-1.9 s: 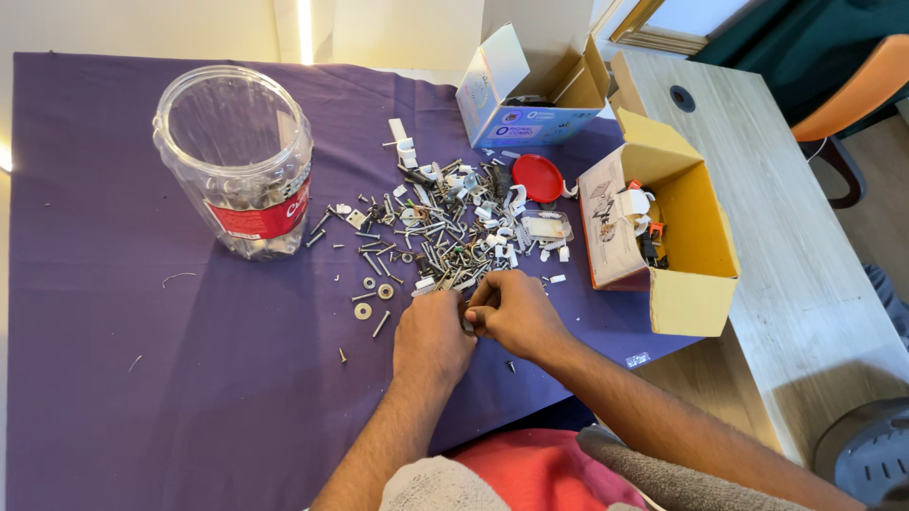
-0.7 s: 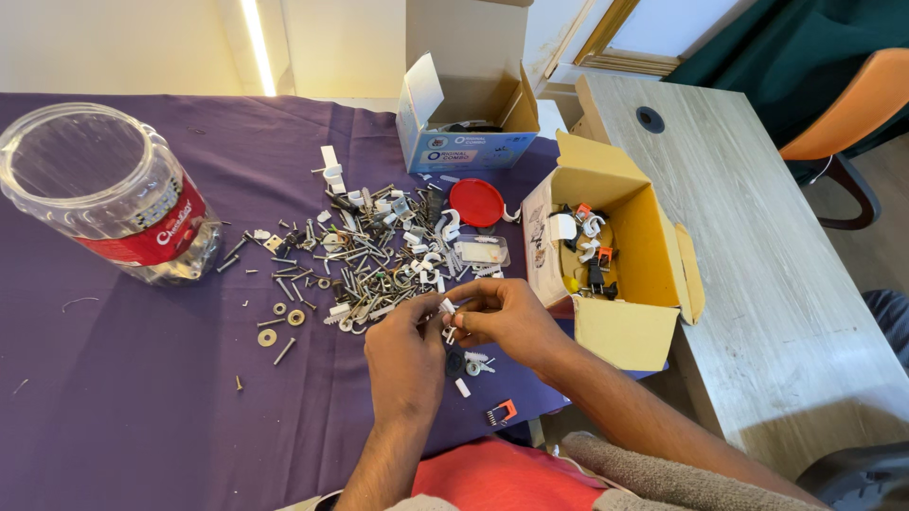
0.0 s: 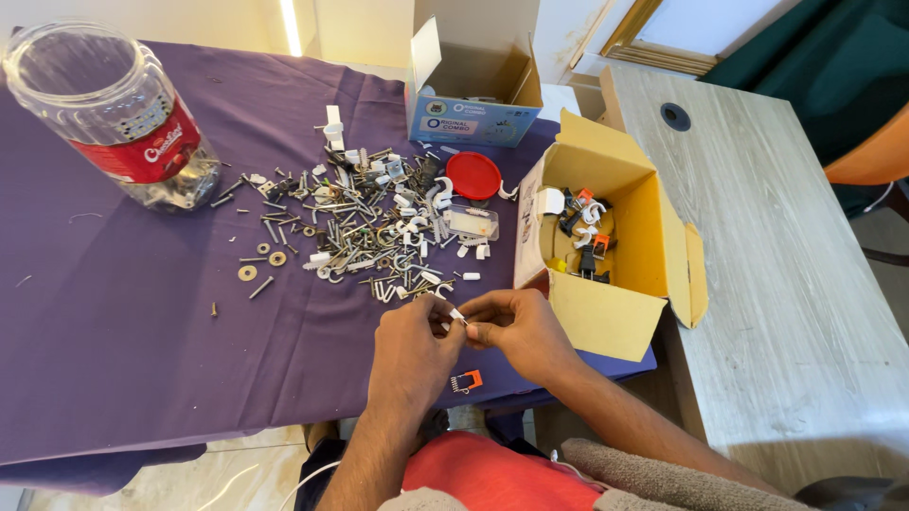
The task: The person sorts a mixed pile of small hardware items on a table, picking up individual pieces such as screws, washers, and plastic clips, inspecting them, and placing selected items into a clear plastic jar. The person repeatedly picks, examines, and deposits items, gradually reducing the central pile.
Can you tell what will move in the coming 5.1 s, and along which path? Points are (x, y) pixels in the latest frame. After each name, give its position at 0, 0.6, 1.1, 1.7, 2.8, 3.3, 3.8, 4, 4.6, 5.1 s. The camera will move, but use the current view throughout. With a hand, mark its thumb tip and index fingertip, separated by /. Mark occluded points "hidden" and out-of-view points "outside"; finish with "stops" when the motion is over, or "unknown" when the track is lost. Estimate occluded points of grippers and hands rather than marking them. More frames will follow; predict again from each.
white plastic cable clip: (457, 315) (408, 279) (290, 300) hidden hidden hidden hidden hidden hidden hidden
left hand: (459, 320)/(450, 314) (399, 277)/(399, 275) (270, 296)/(291, 310) (253, 317)/(270, 320) (288, 322)/(282, 269) (274, 322)/(279, 269) (272, 329)/(276, 271) (279, 336)/(270, 243) (296, 270)/(297, 255) (345, 293)/(349, 286)
right hand: (469, 328)/(460, 316) (415, 278)/(412, 279) (314, 301)/(314, 306) (508, 247)/(486, 244) (350, 303)/(345, 245) (380, 233)/(380, 215) (359, 242)/(358, 219) (357, 252)/(349, 232) (326, 283)/(337, 273) (336, 304)/(337, 284)

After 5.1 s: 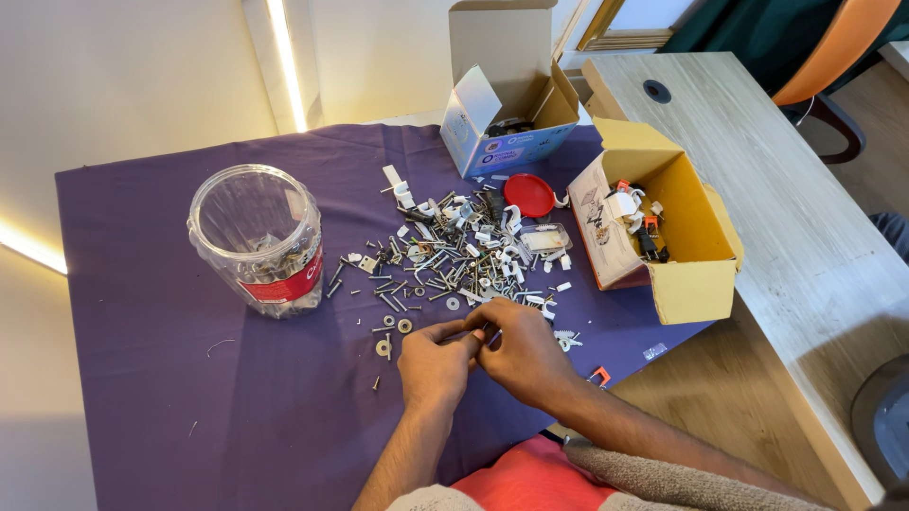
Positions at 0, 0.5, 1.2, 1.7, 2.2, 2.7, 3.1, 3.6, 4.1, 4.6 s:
small brass screw: hidden hidden hidden (523, 284) (522, 294) (541, 305) (563, 315) (549, 321) hidden hidden
left hand: (476, 333)/(466, 326) (482, 325)/(468, 313) (474, 309)/(479, 309) (504, 295)/(488, 288) (512, 294)/(511, 288) (535, 302)/(532, 294) (563, 315)/(559, 313) (558, 334)/(550, 329) (345, 218)/(345, 222) (324, 229)/(310, 213)
right hand: (478, 346)/(468, 327) (489, 332)/(478, 318) (523, 297)/(512, 298) (538, 286)/(523, 276) (532, 307)/(520, 293) (554, 307)/(540, 299) (572, 324)/(562, 317) (547, 332)/(542, 316) (504, 304)/(491, 311) (474, 284)/(466, 284)

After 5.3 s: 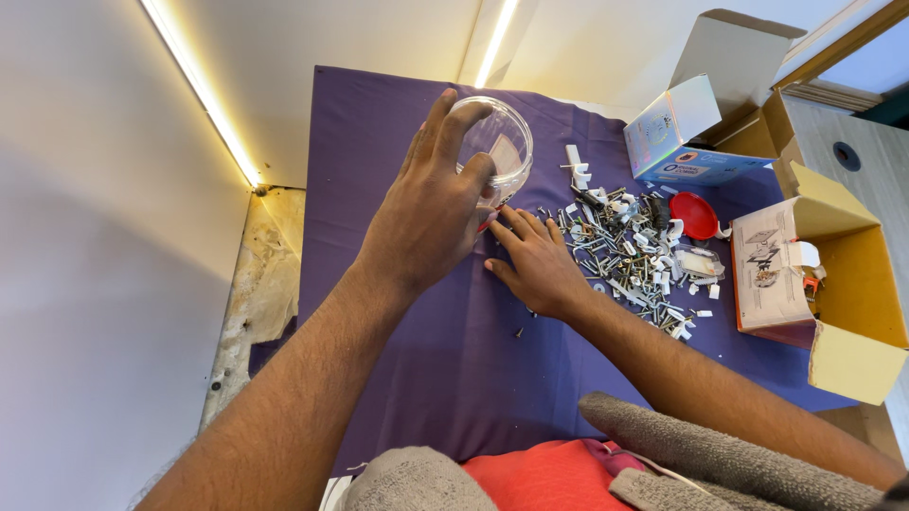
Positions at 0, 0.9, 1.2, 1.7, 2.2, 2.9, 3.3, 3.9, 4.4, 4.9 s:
handful of metal screws: hidden hidden (606, 278) (672, 290) (686, 283) (549, 314) (467, 289) (490, 265) (504, 268) (513, 268)
left hand: (490, 195)/(482, 177) (524, 361)/(515, 283) (517, 359)/(516, 277) (502, 345)/(510, 273) (589, 254)/(610, 259) (545, 297)/(555, 277) (491, 280)/(495, 264) (506, 255)/(522, 240) (526, 257)/(541, 248) (531, 259)/(544, 244)
right hand: (488, 266)/(494, 221) (568, 299)/(567, 286) (594, 289)/(595, 281) (697, 269)/(664, 249) (709, 241)/(653, 242) (642, 280)/(623, 266) (601, 203)/(575, 191) (550, 219)/(544, 203) (545, 282)/(535, 264) (562, 300)/(553, 285)

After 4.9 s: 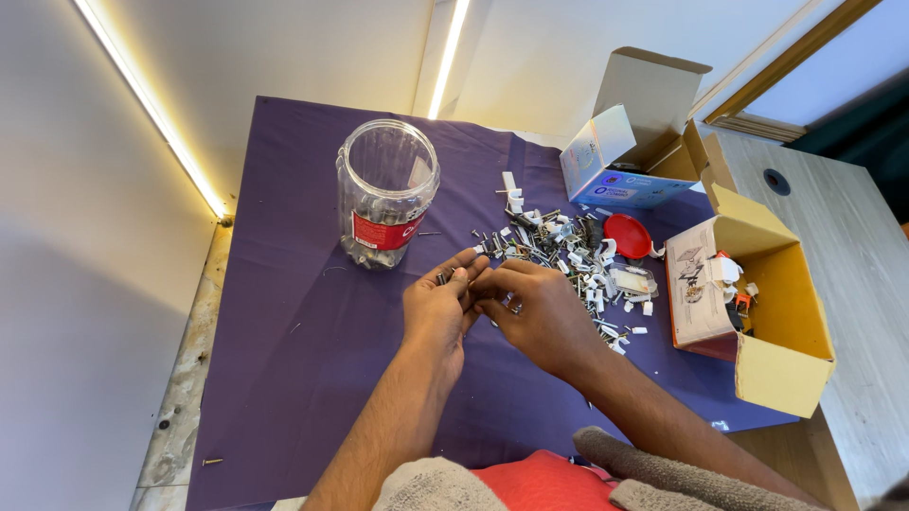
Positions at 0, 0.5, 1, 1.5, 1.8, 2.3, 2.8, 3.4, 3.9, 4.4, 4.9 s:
handful of metal screws: (443, 277) (431, 290) (408, 297) (443, 306) (463, 312) (447, 306) (403, 312) (398, 310) (422, 303) (452, 315) (499, 326)
left hand: (460, 268)/(475, 253) (450, 276)/(460, 264) (430, 277)/(441, 275) (463, 277)/(488, 270) (467, 279)/(499, 274) (467, 313)/(495, 290) (420, 313)/(441, 298) (414, 310)/(438, 294) (435, 301)/(456, 278) (462, 310)/(477, 290) (511, 326)/(533, 315)
right hand: (482, 305)/(473, 291) (493, 292)/(496, 288) (479, 157)/(475, 122) (480, 292)/(471, 274) (481, 295)/(473, 278) (475, 306)/(479, 299) (472, 180)/(479, 175) (415, 163)/(416, 143) (442, 309)/(428, 289) (478, 333)/(466, 305) (519, 343)/(514, 325)

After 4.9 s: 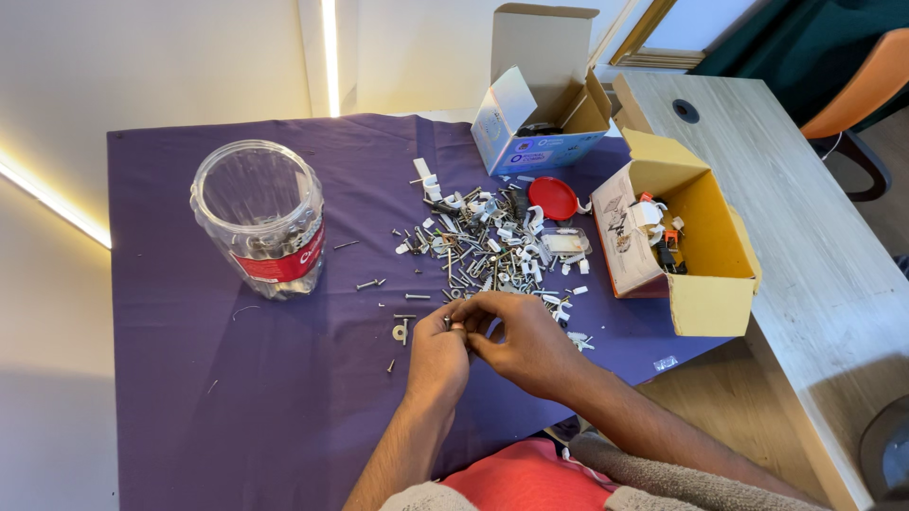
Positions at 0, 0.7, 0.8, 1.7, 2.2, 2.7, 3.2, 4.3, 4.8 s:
handful of metal screws: (449, 321) (458, 315) (454, 315) (448, 318) (436, 332) (393, 340) (345, 349) hidden hidden
left hand: (460, 318)/(481, 302) (471, 309)/(481, 293) (465, 312)/(476, 296) (447, 319)/(458, 303) (430, 315)/(440, 312) (388, 328)/(395, 327) (333, 333)/(348, 328) (366, 310)/(372, 317) (406, 318)/(407, 319)
right hand: (465, 338)/(457, 321) (492, 335)/(480, 324) (491, 336)/(479, 331) (490, 329)/(492, 315) (487, 320)/(475, 312) (423, 270)/(419, 256) (327, 200)/(334, 191) (377, 306)/(363, 284) (417, 330)/(404, 314)

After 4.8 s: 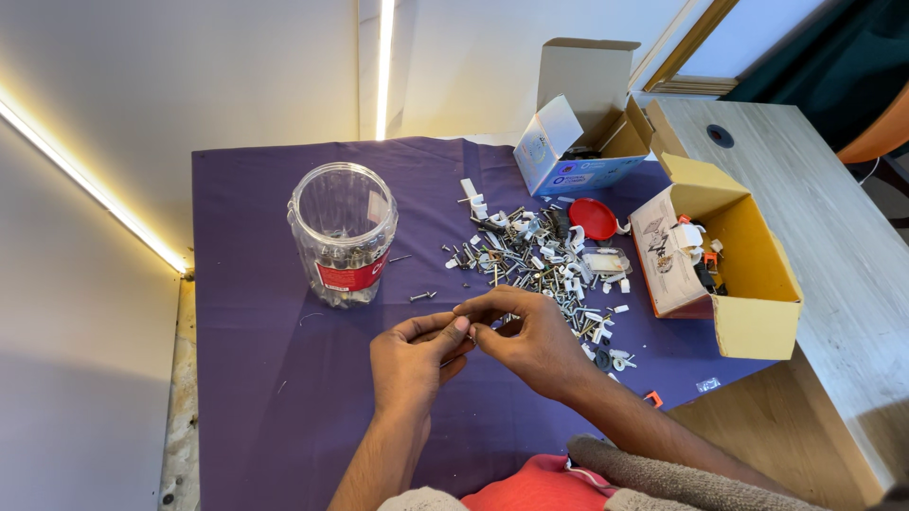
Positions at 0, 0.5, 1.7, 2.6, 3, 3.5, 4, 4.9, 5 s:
left hand: (462, 319)/(459, 320) (462, 282)/(452, 281) (419, 224)/(413, 196) (430, 206)/(432, 202) (381, 179)/(362, 132) (472, 356)/(474, 287) (455, 376)/(456, 317) (446, 368)/(456, 313) (444, 368)/(456, 313)
right hand: (474, 330)/(460, 314) (503, 306)/(508, 300) (501, 302)/(503, 302) (511, 287)/(503, 299) (505, 303)/(496, 297) (515, 360)/(495, 326) (547, 336)/(536, 307) (556, 327)/(555, 286) (556, 328)/(553, 291)

